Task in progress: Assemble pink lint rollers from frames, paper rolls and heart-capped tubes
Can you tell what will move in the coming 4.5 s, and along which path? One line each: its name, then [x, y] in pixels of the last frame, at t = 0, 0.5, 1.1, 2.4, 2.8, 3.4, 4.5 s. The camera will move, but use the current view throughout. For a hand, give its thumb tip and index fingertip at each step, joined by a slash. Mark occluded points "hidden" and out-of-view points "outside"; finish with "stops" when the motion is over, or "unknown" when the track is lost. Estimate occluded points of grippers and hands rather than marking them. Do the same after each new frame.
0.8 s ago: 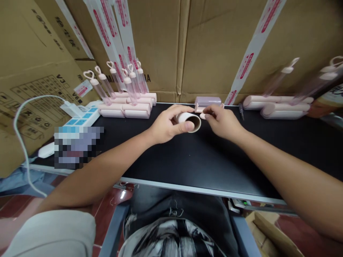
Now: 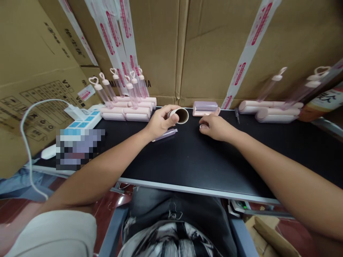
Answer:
white paper roll: [178, 116] [180, 118] [187, 123] [181, 118] [174, 113] [178, 120] [190, 140]
round pink end cap: [203, 127] [197, 120] [194, 120] [183, 109] [174, 99] [176, 102] [197, 124]
pink lint roller frame: [205, 113] [205, 113] [205, 113] [205, 113] [206, 117] [196, 138] [177, 142]
left hand: [179, 116]/[182, 112] [182, 126]/[182, 111] [197, 135]/[194, 116] [184, 109]/[185, 117] [166, 94]/[181, 110] [171, 96]/[186, 121] [204, 124]/[201, 136]
right hand: [201, 128]/[199, 126] [197, 123]/[205, 125] [194, 128]/[195, 129] [218, 107]/[214, 99] [218, 115]/[217, 115] [204, 118]/[202, 121] [196, 122]/[211, 119]

